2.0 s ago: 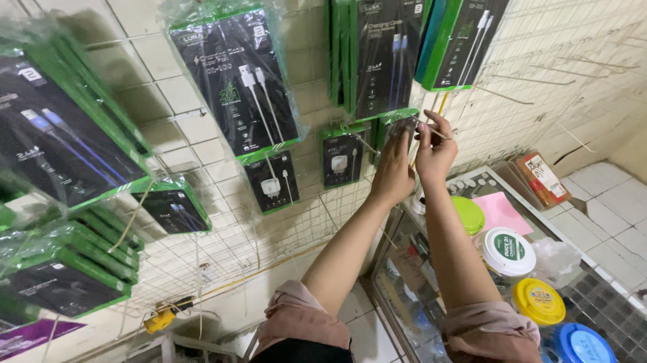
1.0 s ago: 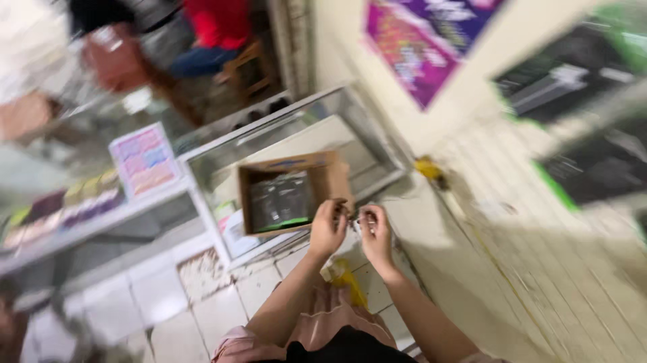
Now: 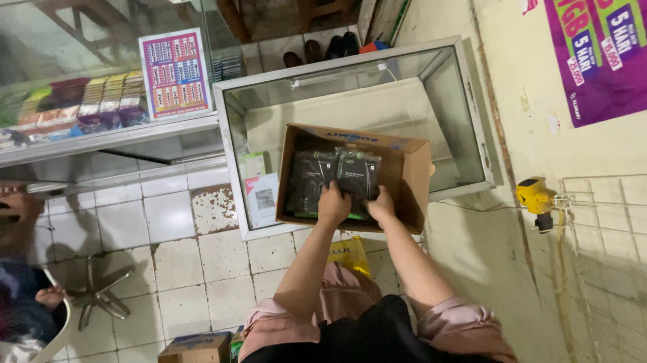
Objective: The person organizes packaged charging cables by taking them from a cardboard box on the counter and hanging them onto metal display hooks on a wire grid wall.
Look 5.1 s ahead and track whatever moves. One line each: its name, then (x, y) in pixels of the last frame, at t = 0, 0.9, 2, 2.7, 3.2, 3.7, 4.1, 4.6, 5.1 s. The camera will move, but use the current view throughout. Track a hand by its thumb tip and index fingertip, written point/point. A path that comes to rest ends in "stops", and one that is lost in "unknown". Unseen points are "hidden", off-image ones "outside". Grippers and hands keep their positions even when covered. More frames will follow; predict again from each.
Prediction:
black and green wrapped package: (357, 182) (630, 361) hidden hidden hidden hidden hidden hidden hidden
black and green wrapped package: (309, 182) (309, 182) (309, 182) (309, 182) (309, 182) (309, 182) (309, 182) (309, 182) (321, 207)
left hand: (347, 194)/(335, 183) (570, 280)/(547, 222) unknown
right hand: (357, 197)/(373, 185) (549, 312)/(557, 292) unknown

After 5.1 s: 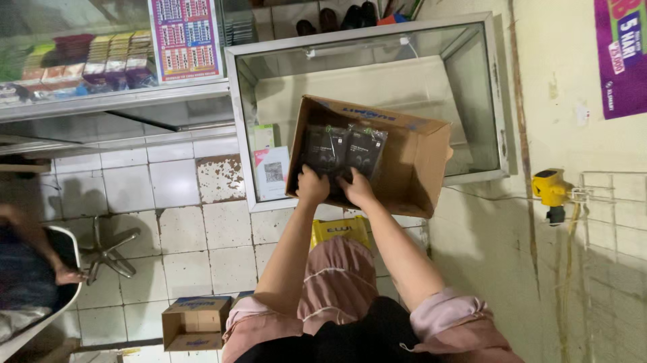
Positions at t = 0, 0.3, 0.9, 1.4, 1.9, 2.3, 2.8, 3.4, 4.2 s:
black and green wrapped package: (323, 153) (334, 140) outside hidden hidden hidden hidden hidden hidden
left hand: (325, 175)/(304, 165) (337, 163)/(306, 148) unknown
right hand: (338, 178)/(346, 165) (337, 162)/(343, 152) outside unknown

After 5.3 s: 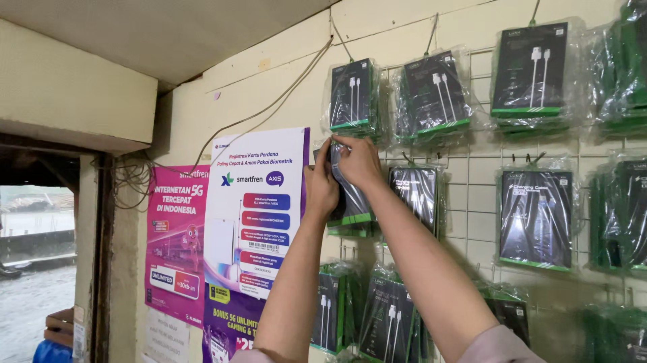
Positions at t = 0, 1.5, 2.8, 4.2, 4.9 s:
black and green wrapped package: (349, 187) (354, 194) (348, 194) (336, 234) hidden
left hand: (326, 168)/(329, 140) (328, 149)/(329, 151) (346, 194)/(324, 174) outside/(216, 354) outside
right hand: (344, 149)/(334, 134) (343, 160)/(335, 143) (348, 191)/(359, 157) outside/(336, 329) outside

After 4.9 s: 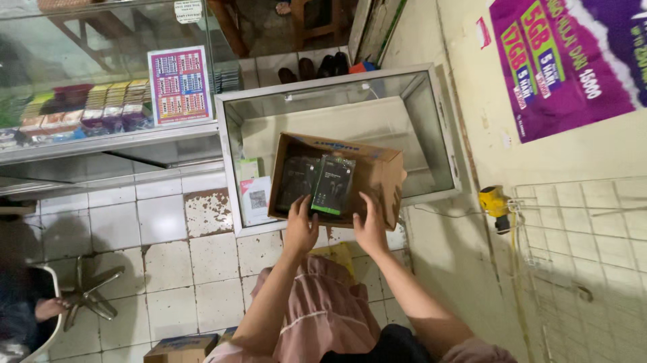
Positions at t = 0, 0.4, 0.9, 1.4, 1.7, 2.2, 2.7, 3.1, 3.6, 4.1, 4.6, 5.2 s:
black and green wrapped package: (333, 185) (339, 188) (359, 183) (466, 240) (531, 289) outside outside outside outside outside outside outside
left hand: (314, 215)/(307, 194) (333, 205)/(321, 199) (355, 175)/(333, 153) (494, 202)/(469, 149) (551, 290)/(540, 252) outside outside outside outside outside outside outside
right hand: (356, 213)/(363, 192) (344, 192)/(363, 180) (364, 190)/(369, 184) (470, 247)/(478, 239) (533, 303)/(543, 298) outside outside outside outside outside outside outside

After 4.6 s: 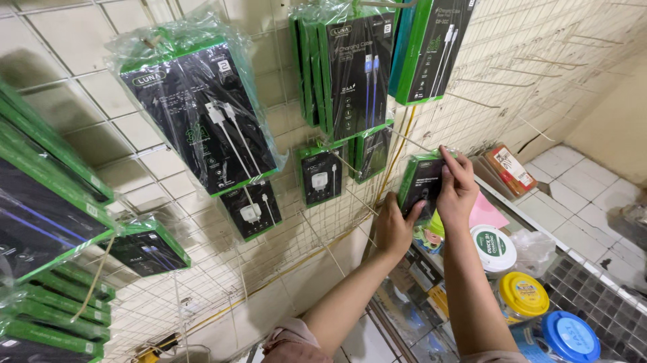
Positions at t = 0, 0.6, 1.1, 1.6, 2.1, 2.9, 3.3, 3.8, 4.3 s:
black and green wrapped package: (423, 188) (401, 175) (381, 151) hidden hidden hidden hidden (380, 144) (380, 144)
black and green wrapped package: hidden hidden hidden hidden outside outside outside (215, 312) (419, 208)
left hand: (425, 203)/(401, 199) (404, 189)/(386, 187) (380, 187)/(354, 168) outside outside outside outside (210, 324)/(183, 316) (422, 212)/(400, 198)
right hand: (447, 166)/(446, 149) (420, 154)/(416, 142) (388, 142)/(398, 127) outside/(200, 354) outside outside outside (247, 319)/(240, 283) (435, 192)/(455, 164)

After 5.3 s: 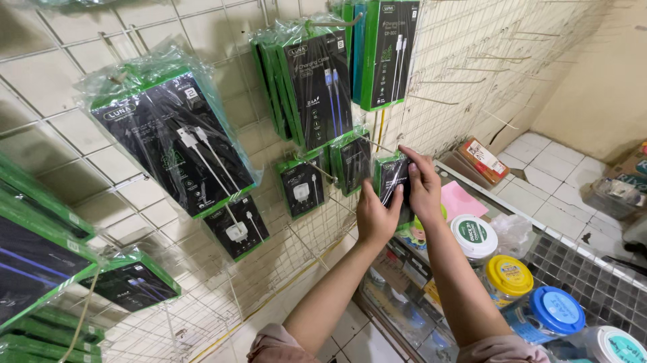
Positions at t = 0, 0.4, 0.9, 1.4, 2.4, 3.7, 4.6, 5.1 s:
black and green wrapped package: (395, 187) (397, 188) (399, 187) (404, 191) (392, 170) (337, 159) hidden hidden
left hand: (402, 186)/(382, 180) (397, 155)/(388, 151) (397, 148)/(393, 142) (399, 146)/(391, 149) (389, 139)/(382, 134) (266, 296)/(258, 286) outside outside
right hand: (410, 164)/(402, 148) (407, 163)/(401, 149) (404, 153)/(400, 145) (405, 150)/(406, 152) (394, 134)/(395, 135) (283, 270)/(287, 258) outside outside

